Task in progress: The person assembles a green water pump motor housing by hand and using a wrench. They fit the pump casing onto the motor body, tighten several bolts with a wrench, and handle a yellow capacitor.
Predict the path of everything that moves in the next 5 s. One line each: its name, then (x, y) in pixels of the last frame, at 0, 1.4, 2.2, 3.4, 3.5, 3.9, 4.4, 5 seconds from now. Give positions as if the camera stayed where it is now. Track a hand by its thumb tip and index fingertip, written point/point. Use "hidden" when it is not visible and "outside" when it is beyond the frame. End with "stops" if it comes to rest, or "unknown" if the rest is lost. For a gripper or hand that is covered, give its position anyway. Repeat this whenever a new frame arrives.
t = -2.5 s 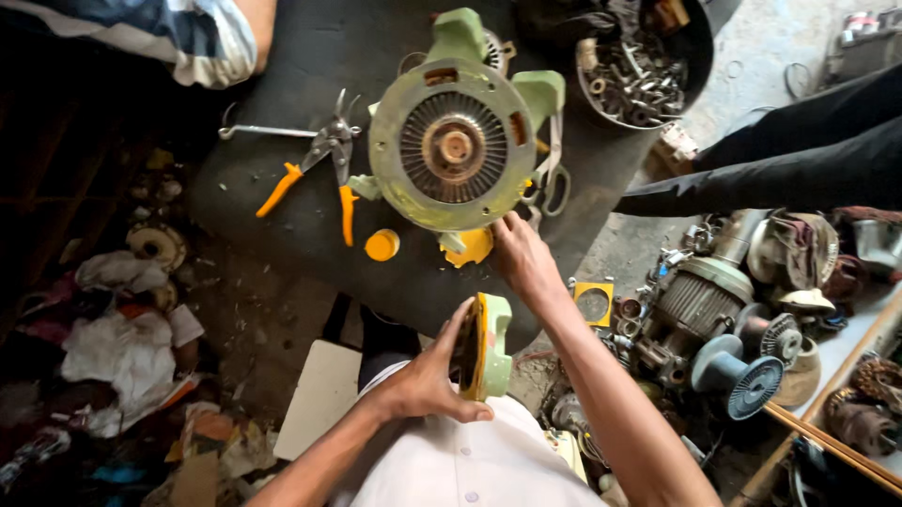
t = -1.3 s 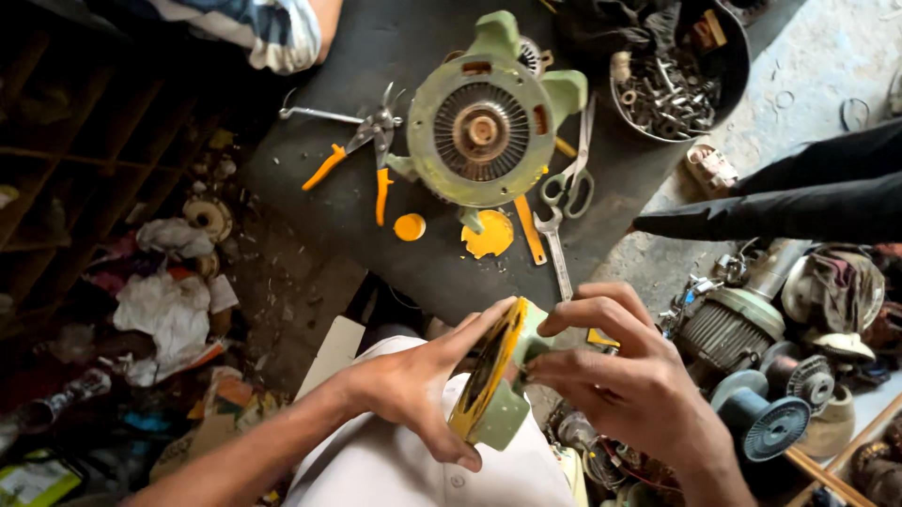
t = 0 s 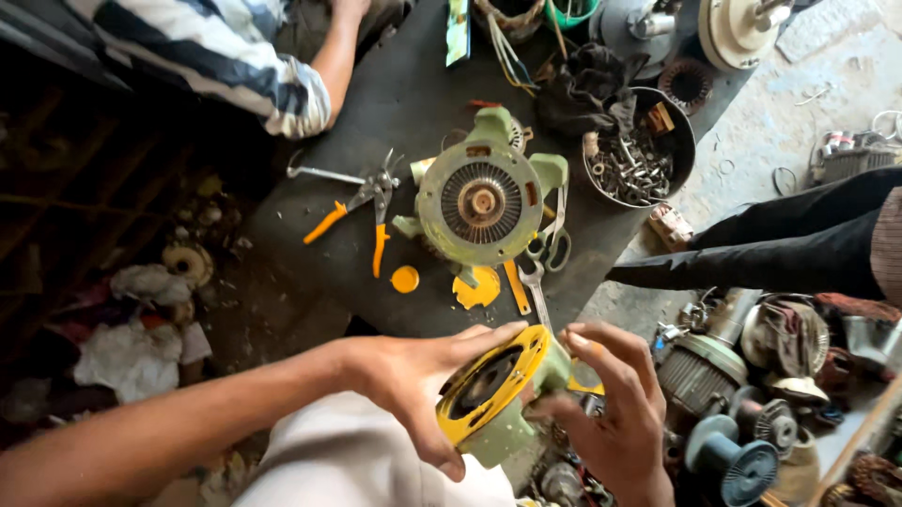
green pump casing cover with yellow gasket: (503, 390) (527, 331) (481, 230) (467, 138) (467, 150) (467, 160) (460, 140) (457, 155)
left hand: (448, 477)/(531, 328) (464, 390)/(558, 294) (406, 288)/(430, 181) (414, 164)/(418, 143) (412, 178)/(413, 163) (409, 190)/(407, 169) (407, 149)/(411, 142) (399, 164)/(414, 134)
right hand: (533, 401)/(576, 339) (486, 368)/(597, 281) (471, 255)/(580, 206) (447, 103)/(531, 86) (449, 104)/(531, 91) (451, 109)/(534, 103) (498, 104)/(508, 87) (492, 125)/(505, 110)

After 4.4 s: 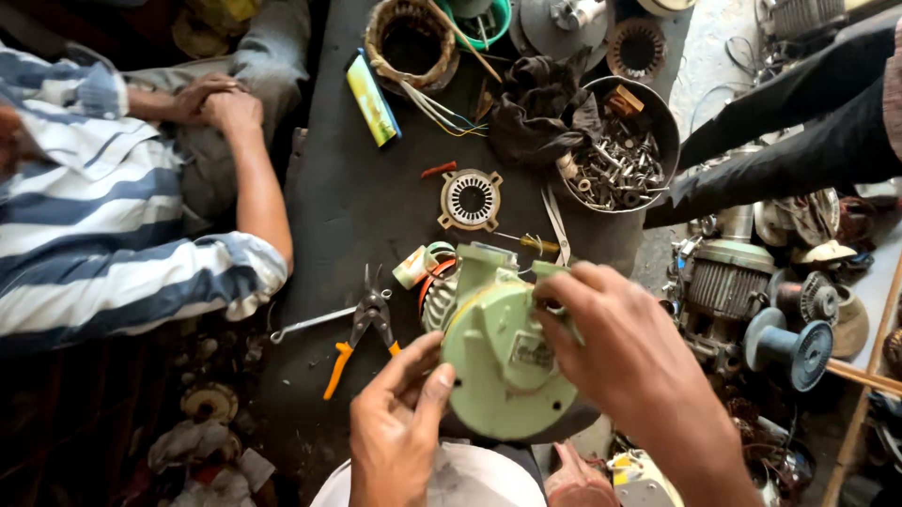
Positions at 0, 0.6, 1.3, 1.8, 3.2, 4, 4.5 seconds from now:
green pump casing cover with yellow gasket: (507, 358) (516, 388) (523, 412) (523, 421) (521, 416) stops
left hand: (447, 374)/(439, 340) (456, 421)/(449, 355) (496, 474)/(434, 385) (517, 480)/(440, 392) (496, 478)/(438, 384) (476, 476)/(439, 369) (531, 483)/(487, 411)
right hand: (544, 327)/(544, 295) (547, 353)/(552, 324) (547, 358)/(560, 338) (544, 370)/(555, 353) (543, 361)/(549, 332) (541, 367)/(544, 346) (529, 362)/(535, 337)

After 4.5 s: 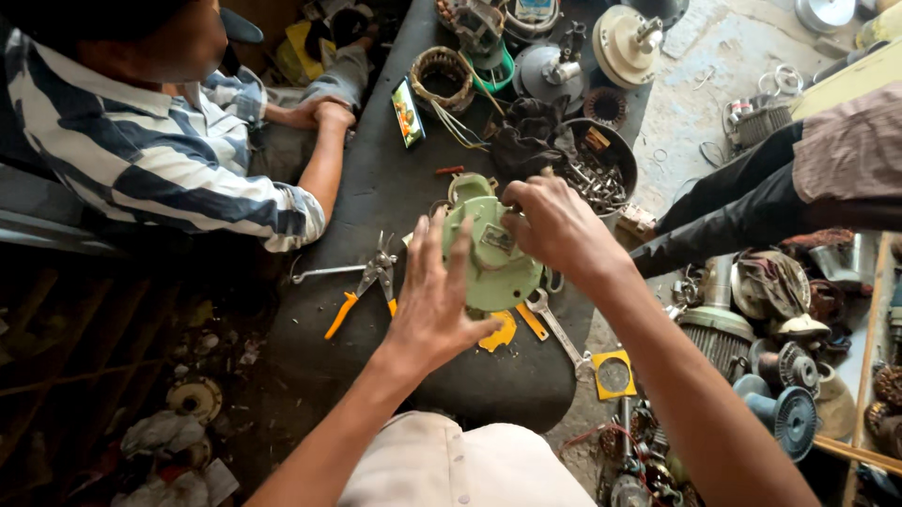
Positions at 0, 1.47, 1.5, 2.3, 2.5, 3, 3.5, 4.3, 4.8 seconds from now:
left hand: (497, 323)/(468, 214) (513, 297)/(494, 187) (513, 298)/(495, 187) (515, 295)/(488, 191) (518, 311)/(484, 193) (508, 305)/(460, 194) (457, 261)/(445, 225) (438, 377)/(438, 357) (497, 361)/(493, 343)
right hand: (503, 217)/(509, 202) (520, 219)/(513, 206) (520, 219)/(513, 206) (505, 210)/(516, 202) (502, 209)/(518, 202) (511, 213)/(516, 198) (512, 196)/(525, 198) (533, 307)/(538, 298) (525, 339)/(526, 331)

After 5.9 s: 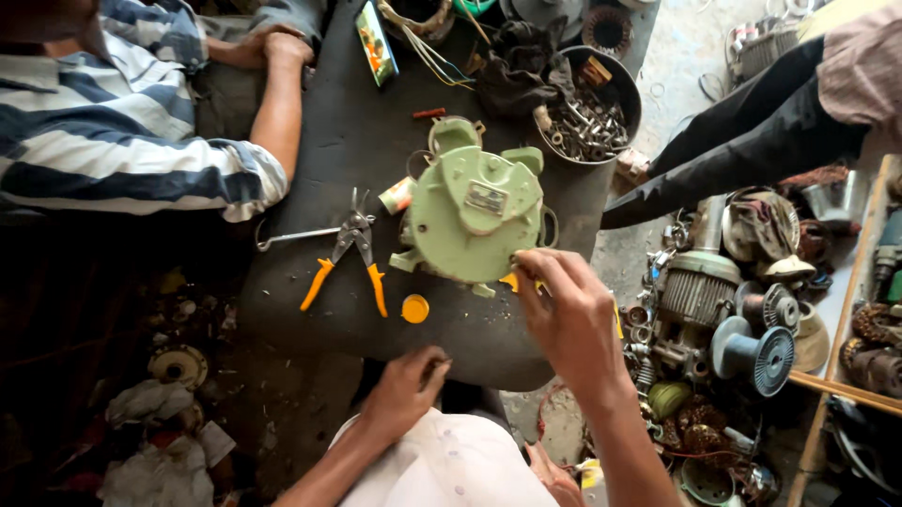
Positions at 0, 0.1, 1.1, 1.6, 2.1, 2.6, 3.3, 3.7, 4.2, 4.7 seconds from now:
green-headed bolt: (514, 261) (511, 260) (506, 258) (502, 274) (498, 272) (507, 269) (512, 263) (513, 266) (517, 272) hidden
green-headed bolt: (437, 365) (413, 368) (411, 223) (418, 222) (404, 228) (412, 230) (418, 231) (408, 227) (415, 229) (427, 228)
left hand: (445, 369)/(442, 362) (418, 372)/(414, 360) (423, 237)/(418, 219) (431, 241)/(433, 220) (412, 255)/(416, 227) (418, 244)/(425, 233) (433, 255)/(426, 216) (432, 241)/(419, 220) (429, 248)/(429, 225) (433, 255)/(437, 211)
right hand: (519, 273)/(522, 254) (516, 269)/(518, 251) (497, 259)/(524, 275) (483, 279)/(520, 277) (490, 279)/(522, 276) (491, 283)/(514, 259) (505, 264)/(529, 263) (506, 276)/(534, 262) (506, 276)/(536, 269) (476, 277)/(504, 283)

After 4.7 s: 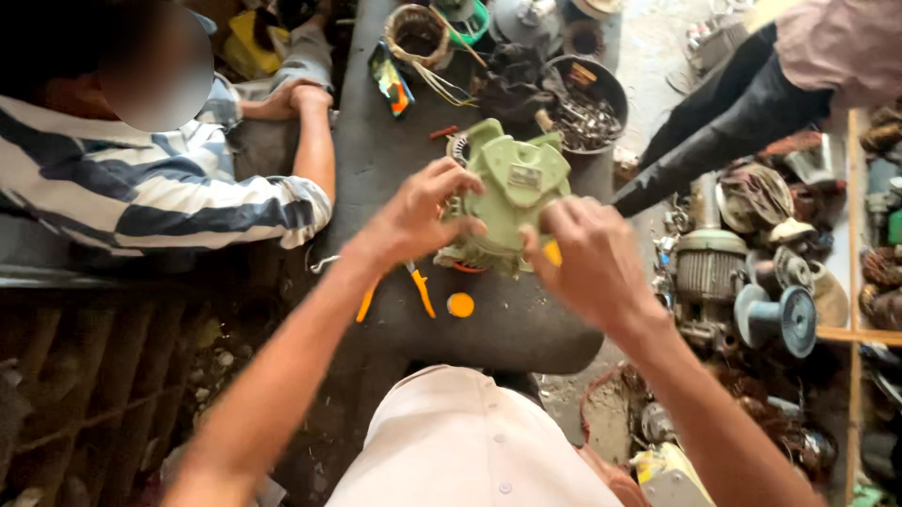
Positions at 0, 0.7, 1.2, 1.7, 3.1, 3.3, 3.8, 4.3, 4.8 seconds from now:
silver ring wrench: (331, 259) (331, 259) (331, 259) (331, 259) (331, 259) (331, 259) (331, 259) (349, 243) (356, 260)
left hand: (480, 230)/(479, 190) (486, 242)/(447, 154) (498, 252)/(455, 148) (493, 255)/(454, 148) (494, 250)/(450, 147) (495, 255)/(452, 152) (494, 251)/(450, 151) (348, 256)/(345, 227) (344, 287)/(343, 271)
right hand: (526, 230)/(548, 232) (488, 241)/(461, 202) (474, 243)/(456, 214) (476, 227)/(463, 210) (456, 229)/(454, 196) (442, 218)/(454, 198) (449, 221)/(457, 189) (442, 205)/(456, 195) (440, 204)/(456, 186)

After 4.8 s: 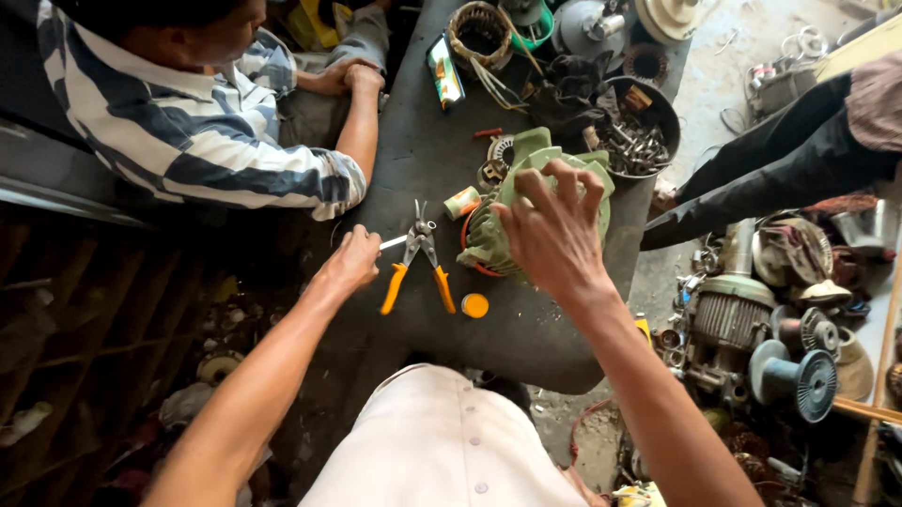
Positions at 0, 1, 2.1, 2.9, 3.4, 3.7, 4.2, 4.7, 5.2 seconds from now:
silver ring wrench: (389, 244) (343, 273) (460, 264) (491, 216) (524, 232) (538, 225) (548, 223) (548, 223) (565, 264)
small white jar with yellow lid: (475, 304) (465, 304) (482, 330) (536, 295) (569, 298) (578, 297) (573, 304) (563, 308) (568, 339)
left hand: (372, 267)/(374, 251) (323, 286)/(321, 280) (473, 305)/(453, 312) (514, 259)/(505, 269) (547, 266)/(536, 267) (550, 267)/(536, 266) (556, 268)/(538, 266) (544, 266)/(528, 278) (560, 303)/(538, 303)
right hand: (496, 210)/(514, 194) (467, 327)/(453, 294) (466, 345)/(492, 305) (551, 327)/(560, 274) (604, 300)/(596, 303) (625, 295)/(591, 301) (590, 320)/(587, 301) (572, 342)/(593, 298) (592, 327)/(571, 354)

